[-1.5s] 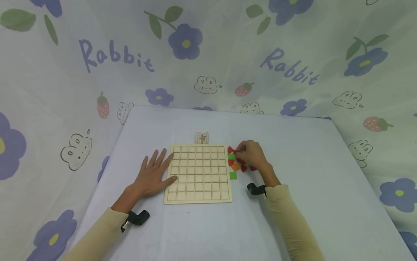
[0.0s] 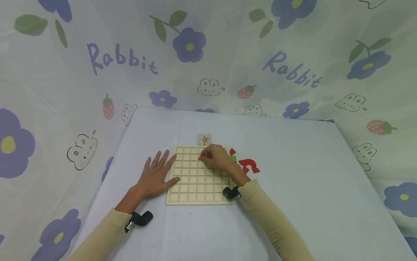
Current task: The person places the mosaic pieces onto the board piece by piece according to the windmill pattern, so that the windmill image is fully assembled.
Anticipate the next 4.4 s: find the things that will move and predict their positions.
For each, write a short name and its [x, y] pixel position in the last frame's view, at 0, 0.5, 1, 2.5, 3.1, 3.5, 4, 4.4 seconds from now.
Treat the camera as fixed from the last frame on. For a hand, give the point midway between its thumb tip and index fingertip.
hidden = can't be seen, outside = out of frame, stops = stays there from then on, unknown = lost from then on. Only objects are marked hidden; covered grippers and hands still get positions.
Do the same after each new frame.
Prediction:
red quarter-circle tile: [233, 152] [233, 152] hidden [219, 153] [201, 165] stops
right hand: [197, 158] [198, 158] [217, 152] [215, 154] [198, 165] [197, 166] [196, 167] [201, 167]

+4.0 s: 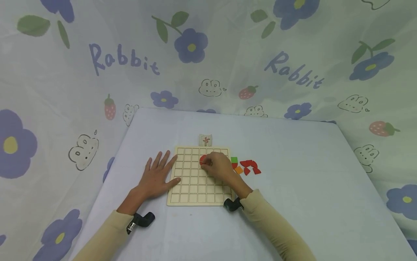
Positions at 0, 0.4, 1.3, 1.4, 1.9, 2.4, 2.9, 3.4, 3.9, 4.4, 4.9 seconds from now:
red quarter-circle tile: [244, 163] [244, 163] [244, 163] [244, 163] [242, 157] [230, 157] [212, 163] [210, 166] stops
right hand: [198, 167] [202, 167] [240, 165] [240, 165] [236, 160] [225, 158] [209, 163] [205, 166] [212, 163] [235, 159] [246, 159]

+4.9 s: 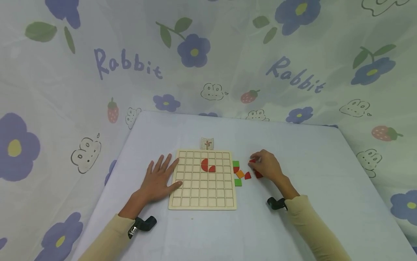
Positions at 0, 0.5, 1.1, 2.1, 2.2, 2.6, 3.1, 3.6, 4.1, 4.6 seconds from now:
red quarter-circle tile: [253, 161] [256, 161] [250, 158] [219, 166] [219, 167] stops
right hand: [247, 162] [250, 163] [244, 160] [216, 166] [215, 168] [215, 171] [222, 169] [235, 171] [252, 170] [253, 169]

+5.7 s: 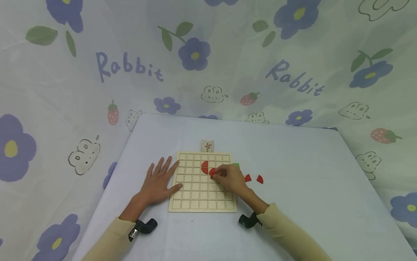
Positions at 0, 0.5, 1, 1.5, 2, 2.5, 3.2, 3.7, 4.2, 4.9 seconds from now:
red quarter-circle tile: [260, 179] [260, 179] [260, 179] [260, 179] [260, 179] [257, 178] [229, 182] [213, 185] stops
right hand: [210, 176] [209, 180] [219, 179] [237, 182] [256, 180] [254, 179] [225, 185] [212, 187] [210, 189] [216, 188]

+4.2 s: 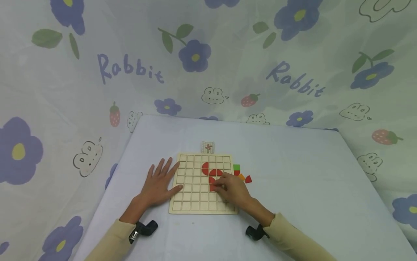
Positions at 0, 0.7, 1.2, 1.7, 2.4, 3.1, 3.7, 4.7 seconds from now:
red quarter-circle tile: [248, 179] [248, 179] [249, 179] [250, 179] [246, 178] [212, 173] [207, 174] [204, 177]
right hand: [210, 190] [217, 189] [233, 183] [243, 182] [242, 178] [208, 174] [201, 173] [198, 178]

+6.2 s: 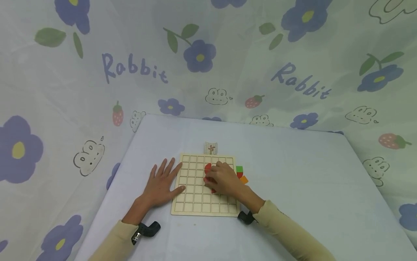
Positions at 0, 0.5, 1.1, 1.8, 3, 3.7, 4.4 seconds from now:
orange square tile: [244, 180] [244, 180] [244, 180] [244, 180] hidden hidden [255, 186]
right hand: [202, 182] [202, 183] [203, 185] [205, 182] [237, 178] [238, 182] [248, 187]

